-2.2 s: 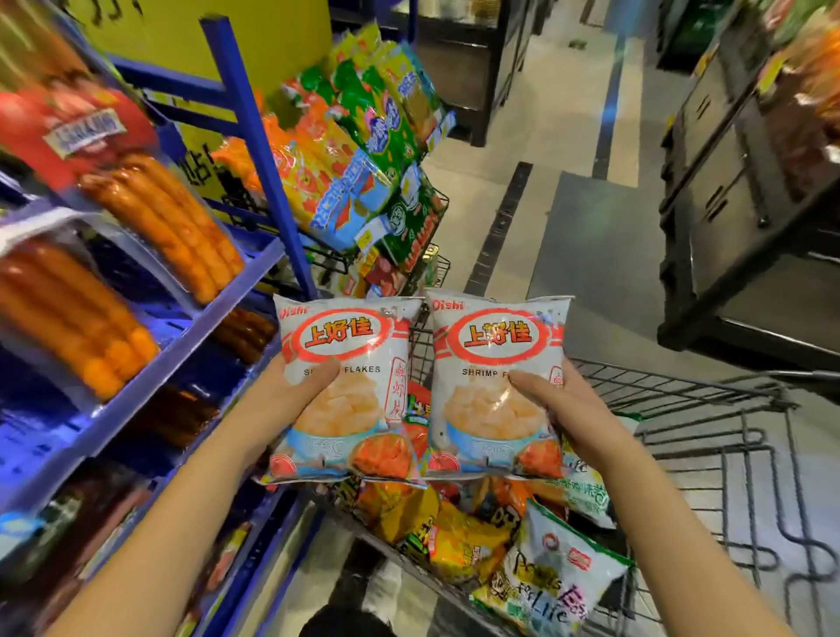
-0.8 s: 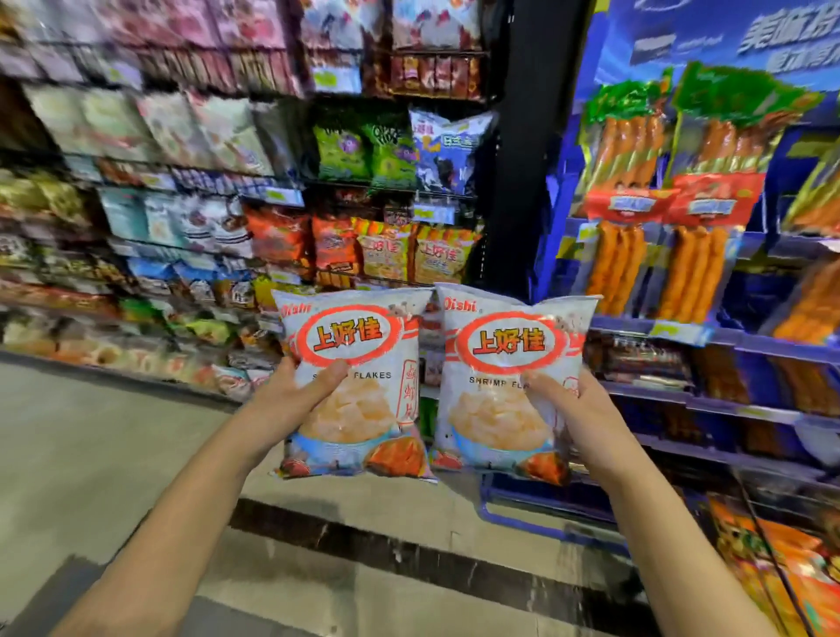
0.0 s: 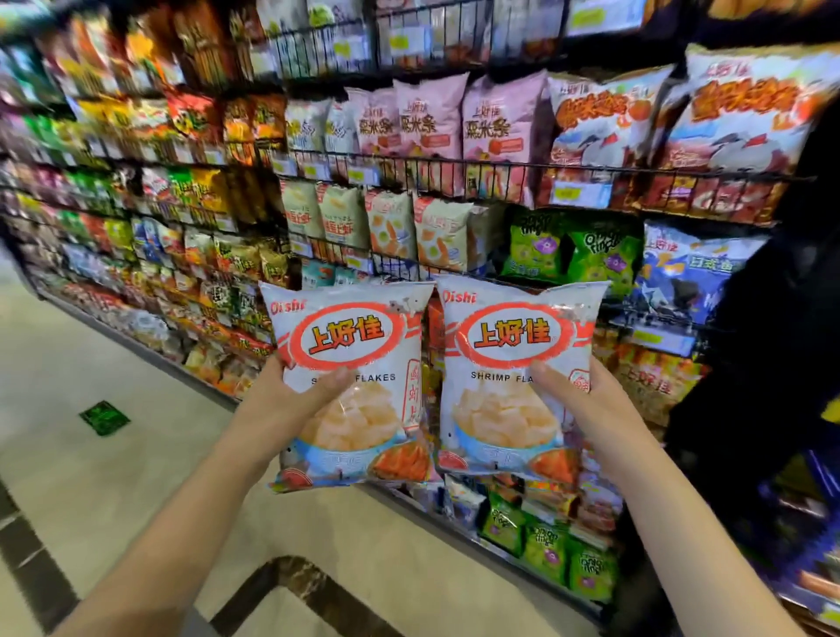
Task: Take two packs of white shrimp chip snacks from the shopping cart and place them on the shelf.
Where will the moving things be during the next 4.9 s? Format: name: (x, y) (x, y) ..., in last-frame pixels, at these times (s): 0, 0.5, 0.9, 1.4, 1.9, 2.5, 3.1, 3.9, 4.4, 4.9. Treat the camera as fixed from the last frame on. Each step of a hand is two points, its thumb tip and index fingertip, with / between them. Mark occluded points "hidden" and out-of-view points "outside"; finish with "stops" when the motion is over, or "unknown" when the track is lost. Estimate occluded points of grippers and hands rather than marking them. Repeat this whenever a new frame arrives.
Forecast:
white Oishi shrimp flakes bag: (352, 385) (340, 205) (323, 138) (324, 63) (357, 9) outside outside outside outside outside
white Oishi shrimp flakes bag: (512, 378) (465, 190) (418, 121) (398, 46) outside outside outside outside stops
left hand: (349, 368)/(322, 343) (334, 187)/(315, 174) (314, 117)/(315, 116) (314, 40)/(314, 32) outside outside outside outside outside outside
right hand: (535, 362)/(538, 337) (481, 175)/(490, 166) (435, 103)/(459, 93) (423, 23)/(439, 33) outside outside outside outside outside outside

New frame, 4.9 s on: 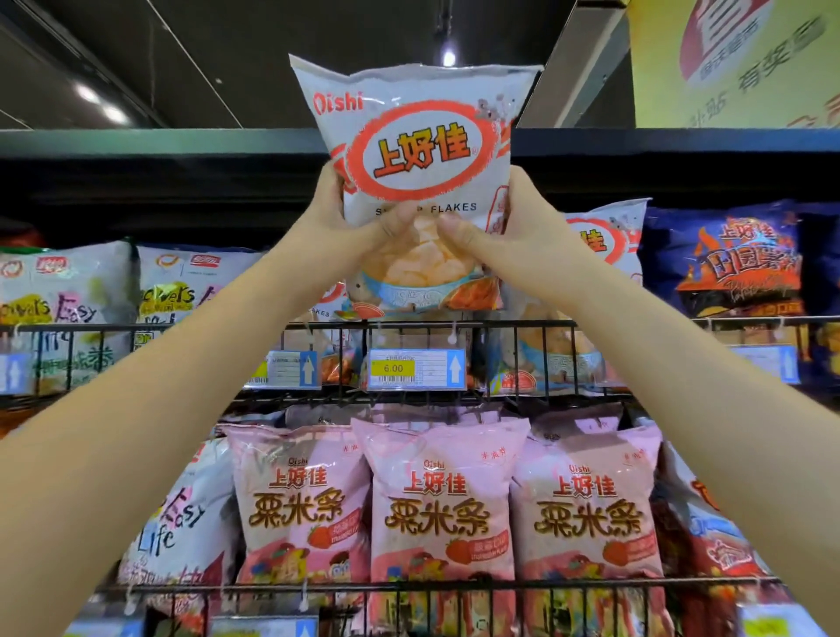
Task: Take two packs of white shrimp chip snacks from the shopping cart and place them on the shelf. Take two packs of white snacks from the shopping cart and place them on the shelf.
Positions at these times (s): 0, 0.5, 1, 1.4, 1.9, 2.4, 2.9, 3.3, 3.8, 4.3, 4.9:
white Oishi shrimp flakes bag: (420, 190) (413, 267) (408, 303) (409, 302) (402, 309) hidden hidden hidden hidden hidden hidden
left hand: (412, 211)/(376, 160) (400, 276)/(367, 245) (407, 305)/(396, 275) (392, 309)/(350, 277) (439, 569)/(452, 452) outside unknown
right hand: (443, 220)/(471, 183) (439, 255)/(465, 246) (431, 296)/(472, 300) (436, 318)/(475, 302) (548, 531)/(545, 454) outside unknown

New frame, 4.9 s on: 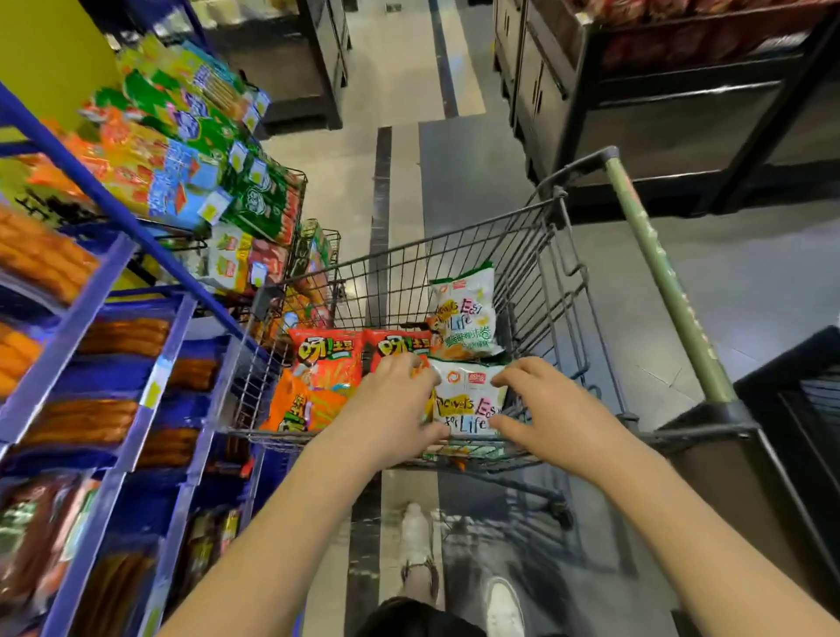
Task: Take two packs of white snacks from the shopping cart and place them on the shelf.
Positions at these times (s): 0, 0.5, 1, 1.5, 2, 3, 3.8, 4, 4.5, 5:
white and green Powers Easy for Life snack bag: (466, 401) (466, 401) (466, 401) (465, 402) (433, 380) (368, 347) (324, 305) (301, 316) (223, 431) outside
white and green Powers Easy for Life snack bag: (463, 313) (463, 313) (463, 313) (463, 313) (465, 312) (479, 322) (434, 296) (410, 298) (335, 342) (123, 606)
left hand: (450, 425)/(438, 372) (410, 364)/(411, 335) (438, 398)/(422, 367) (456, 415)/(455, 393) (428, 367)/(412, 371) (346, 314)/(336, 340) (288, 263)/(302, 280) (281, 291)/(285, 300) (209, 428)/(196, 423) outside
right hand: (487, 415)/(489, 370) (452, 350)/(462, 327) (471, 353)/(479, 338) (477, 358)/(483, 345) (483, 310)/(487, 324) (451, 313)/(480, 300) (397, 263)/(413, 259) (379, 270)/(389, 259) (314, 329)/(308, 310) outside

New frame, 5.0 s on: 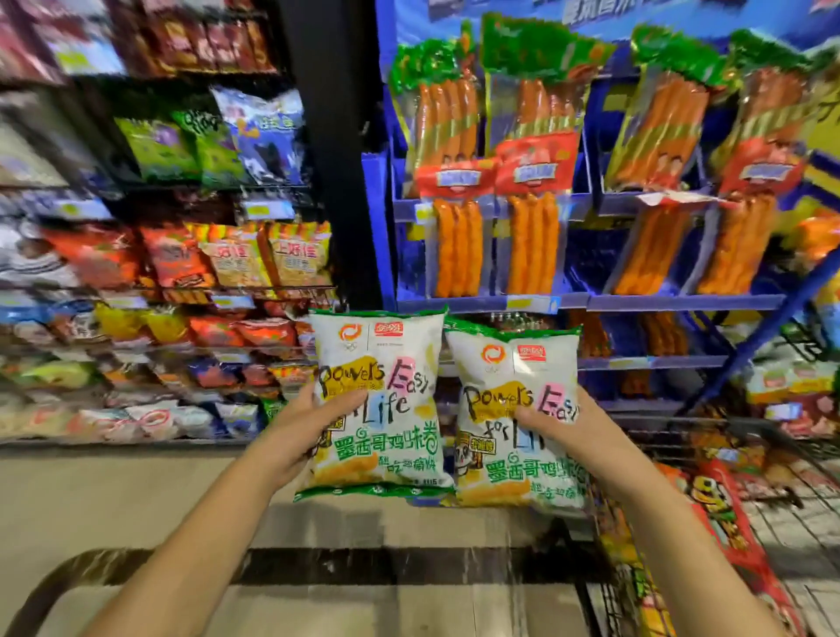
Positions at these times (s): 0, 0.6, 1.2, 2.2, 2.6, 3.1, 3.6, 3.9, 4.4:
white and green Powers Easy for Life snack bag: (377, 403) outside outside outside outside outside outside outside outside
white and green Powers Easy for Life snack bag: (516, 415) (79, 354) outside outside outside outside outside outside outside
left hand: (367, 381)/(357, 361) outside outside outside outside outside outside outside outside
right hand: (514, 411)/(521, 377) outside/(86, 311) outside outside outside outside outside outside outside

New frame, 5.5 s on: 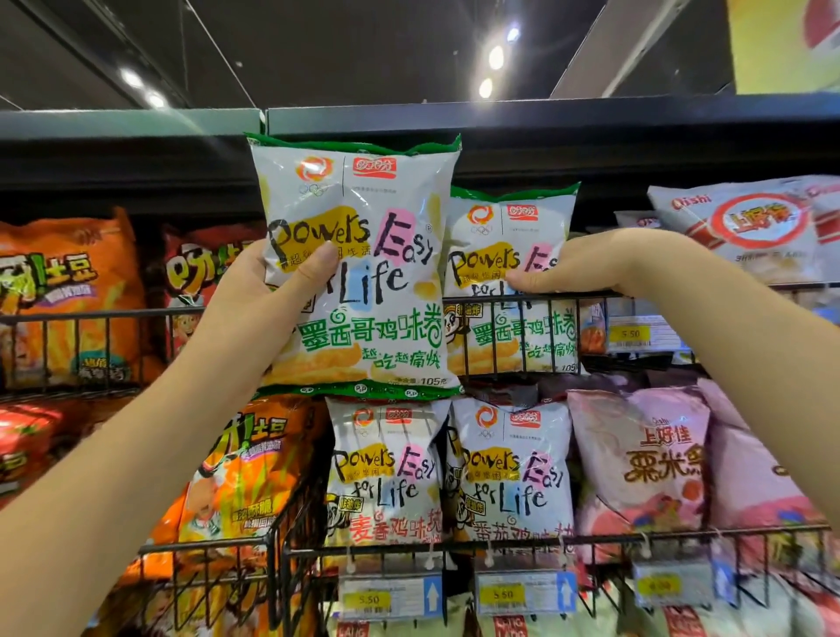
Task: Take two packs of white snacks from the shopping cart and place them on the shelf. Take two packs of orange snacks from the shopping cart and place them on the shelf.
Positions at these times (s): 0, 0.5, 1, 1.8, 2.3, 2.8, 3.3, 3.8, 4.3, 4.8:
white and green Powers Easy for Life snack bag: (358, 267) (375, 227) (362, 171) (387, 235) (371, 280) (374, 287) (369, 282) (369, 282) hidden hidden
left hand: (332, 239)/(325, 234) (351, 188)/(334, 194) (339, 179)/(319, 148) (349, 240)/(333, 210) (352, 271)/(344, 239) (359, 252)/(336, 257) (373, 318)/(318, 268) (468, 636)/(450, 537) outside unknown
right hand: (500, 280)/(508, 276) (487, 212)/(512, 158) (386, 218)/(419, 149) (393, 234)/(427, 202) (377, 266)/(423, 247) (388, 261)/(415, 268) (378, 330)/(422, 273) outside/(573, 544) outside unknown

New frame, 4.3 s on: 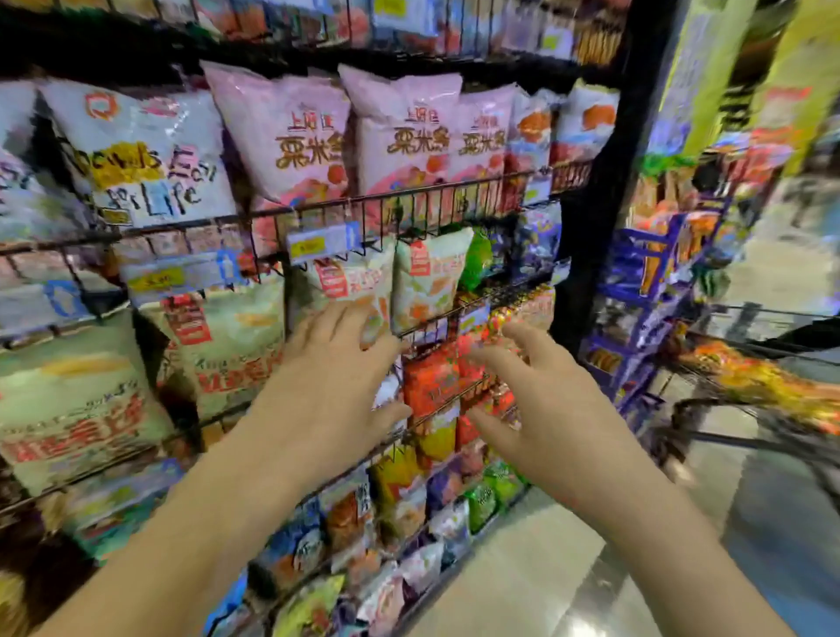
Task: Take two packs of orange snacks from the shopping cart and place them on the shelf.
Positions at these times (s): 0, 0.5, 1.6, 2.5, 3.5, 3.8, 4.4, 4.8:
orange potato sticks snack bag: hidden hidden (713, 369) (713, 369) (713, 369) (713, 369) (714, 371) (702, 385)
left hand: (418, 401)/(401, 339) (812, 445)/(781, 384) (829, 343)/(829, 324) (827, 313)/(818, 306) (773, 327)/(761, 326) (763, 336)/(750, 337) (751, 343)/(724, 342) (731, 351)/(703, 357)
right hand: (469, 408)/(470, 346) outside outside outside (802, 341)/(799, 340) (788, 369)/(787, 364) (766, 392)/(772, 379) (773, 386)/(777, 381)

